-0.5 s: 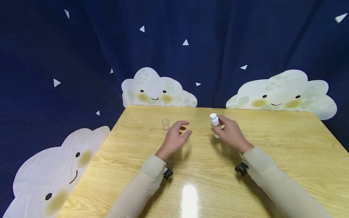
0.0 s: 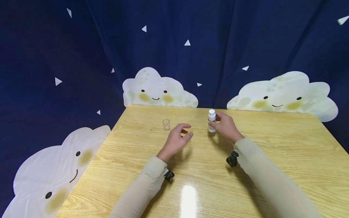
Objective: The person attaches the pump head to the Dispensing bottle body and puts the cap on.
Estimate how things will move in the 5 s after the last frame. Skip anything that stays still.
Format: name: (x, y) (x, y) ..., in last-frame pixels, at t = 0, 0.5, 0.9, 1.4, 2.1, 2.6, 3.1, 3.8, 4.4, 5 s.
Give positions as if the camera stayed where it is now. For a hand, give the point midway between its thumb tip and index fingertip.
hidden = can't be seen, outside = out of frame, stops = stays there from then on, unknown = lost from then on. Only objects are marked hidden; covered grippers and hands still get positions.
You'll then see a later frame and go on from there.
clear plastic cap: (166, 125) (166, 125) (166, 125) (166, 125) (166, 125) (167, 125) (167, 125) (167, 125) (168, 125) (174, 118)
left hand: (193, 129) (194, 131) (194, 131) (185, 122) (166, 116) (169, 123) (171, 126) (171, 126) (171, 126) (178, 120)

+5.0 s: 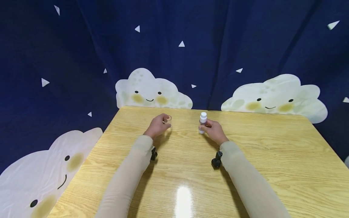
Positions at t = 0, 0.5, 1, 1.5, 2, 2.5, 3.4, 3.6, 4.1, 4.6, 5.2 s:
clear plastic cap: (168, 120) (179, 115) (182, 113) (183, 112) (188, 112) (192, 110) (198, 109) (199, 109) (203, 113) (203, 116) (203, 116)
left hand: (172, 122) (183, 116) (183, 114) (187, 113) (190, 113) (193, 109) (199, 108) (200, 109) (206, 110) (206, 113) (206, 115)

